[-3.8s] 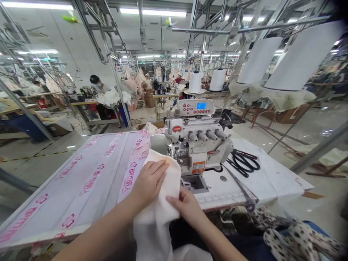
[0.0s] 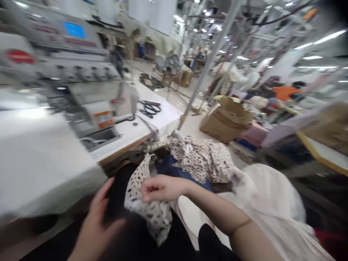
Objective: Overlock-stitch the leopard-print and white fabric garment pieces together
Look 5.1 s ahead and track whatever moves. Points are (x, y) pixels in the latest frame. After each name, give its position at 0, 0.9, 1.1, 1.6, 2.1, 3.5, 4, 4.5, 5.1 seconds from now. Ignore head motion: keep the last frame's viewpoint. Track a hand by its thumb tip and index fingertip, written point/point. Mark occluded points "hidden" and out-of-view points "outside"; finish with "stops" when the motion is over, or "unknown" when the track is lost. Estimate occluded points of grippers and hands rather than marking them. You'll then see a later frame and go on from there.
leopard-print fabric piece: (147, 203) (105, 244) (90, 250) (102, 229) (119, 217) (123, 234) outside outside outside
right hand: (147, 200)/(150, 199) (136, 226)/(137, 216) (129, 233)/(123, 220) (135, 199)/(132, 196) (154, 208)/(147, 212) (110, 220)/(115, 221) (53, 251)/(50, 244) (88, 219)/(82, 214) (65, 165)/(73, 168)

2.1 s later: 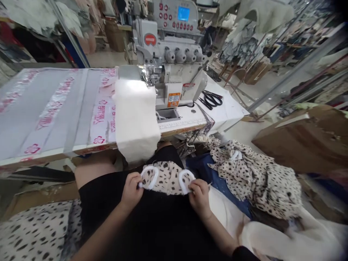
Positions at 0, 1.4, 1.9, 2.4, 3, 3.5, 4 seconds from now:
leopard-print fabric piece: (166, 178) (177, 191) (175, 188) (122, 139) (123, 123) (127, 119) (129, 117)
left hand: (140, 182)/(143, 181) (157, 188)/(159, 188) unknown
right hand: (193, 188)/(188, 188) (174, 175)/(177, 178) (165, 171)/(164, 166) (154, 167)/(152, 161) (149, 124)/(153, 127) (141, 139)/(146, 142) (148, 133)/(149, 134)

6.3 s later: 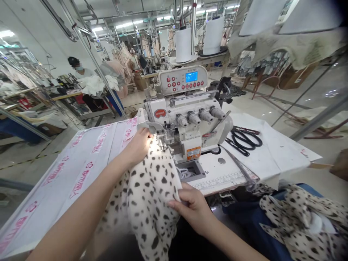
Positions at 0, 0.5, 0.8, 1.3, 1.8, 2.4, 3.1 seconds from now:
white fabric piece: (177, 183) (176, 193) (175, 201) (164, 219) (157, 238) outside outside
leopard-print fabric piece: (146, 197) (141, 192) (142, 189) (130, 196) (126, 193) (127, 237) outside
left hand: (150, 138)/(152, 140) (145, 123)/(149, 119) (133, 199)/(133, 186) outside outside/(109, 249) outside outside
right hand: (169, 201)/(186, 211) (168, 193)/(169, 199) (167, 226)/(162, 212) outside/(144, 254) outside outside outside

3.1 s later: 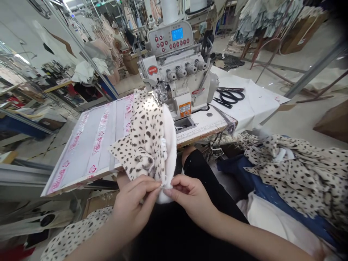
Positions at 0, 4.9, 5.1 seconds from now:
white fabric piece: (170, 152) (144, 142) (152, 138)
leopard-print fabric piece: (144, 141) (148, 113) (151, 105)
right hand: (164, 194)/(169, 194) (175, 134)/(166, 137) (174, 131)/(164, 134)

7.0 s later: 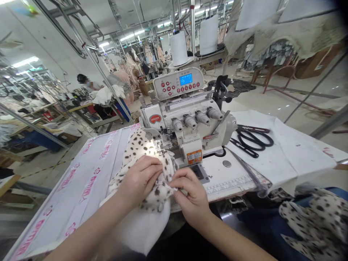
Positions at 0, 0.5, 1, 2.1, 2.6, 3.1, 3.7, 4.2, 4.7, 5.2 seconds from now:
white fabric piece: (141, 228) (138, 224) (148, 216) (141, 235) (170, 209) (175, 202) (165, 219) (163, 212) (166, 217) (156, 226)
leopard-print fabric piece: (141, 167) (145, 173) (141, 164) (145, 160) (148, 164) (151, 167) (148, 173) (143, 167) (141, 170) (138, 185)
left hand: (159, 172)/(166, 169) (155, 164)/(162, 163) (146, 187)/(146, 188) (154, 189)/(157, 178) (155, 196)/(156, 196) (170, 202)/(171, 198) (167, 162)/(166, 163) (163, 168)/(169, 162) (147, 203)/(138, 188) (122, 247)/(130, 239)
right hand: (176, 188)/(167, 188) (175, 178)/(166, 179) (167, 185)/(167, 176) (137, 190)/(136, 186) (167, 191)/(167, 185) (172, 186)/(174, 177) (170, 189)/(167, 195) (175, 186)/(167, 188) (176, 222)/(173, 220) (156, 225)/(141, 216)

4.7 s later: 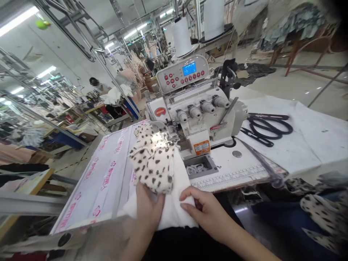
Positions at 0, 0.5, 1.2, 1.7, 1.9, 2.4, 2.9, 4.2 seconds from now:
white fabric piece: (175, 202) (166, 208) (174, 191) (179, 203) (184, 192) (183, 207) (179, 197) (173, 197)
leopard-print fabric piece: (151, 161) (148, 173) (145, 166) (148, 164) (148, 166) (147, 174) (150, 177) (144, 162)
left hand: (158, 190)/(149, 177) (137, 221)/(144, 217) (163, 177)/(165, 162) (170, 179)/(178, 167) (176, 191)/(183, 178) (171, 168)/(177, 159) (166, 157)/(173, 149) (172, 163)/(175, 153)
right hand: (184, 206)/(182, 205) (167, 208)/(152, 200) (180, 191)/(175, 189) (182, 182)/(180, 189) (181, 173)/(184, 184) (178, 184)/(182, 195) (175, 174)/(181, 180) (174, 185)/(178, 186)

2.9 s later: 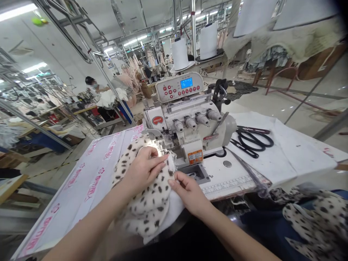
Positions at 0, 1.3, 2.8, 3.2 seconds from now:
white fabric piece: (173, 209) (166, 209) (161, 205) (176, 171)
leopard-print fabric piece: (144, 187) (138, 171) (140, 167) (146, 180)
left hand: (162, 165)/(168, 157) (166, 172)/(170, 161) (145, 202)/(146, 191) (165, 236)/(174, 226)
right hand: (169, 183)/(175, 190) (168, 196)/(172, 196) (176, 189)/(171, 186) (172, 185)/(176, 200)

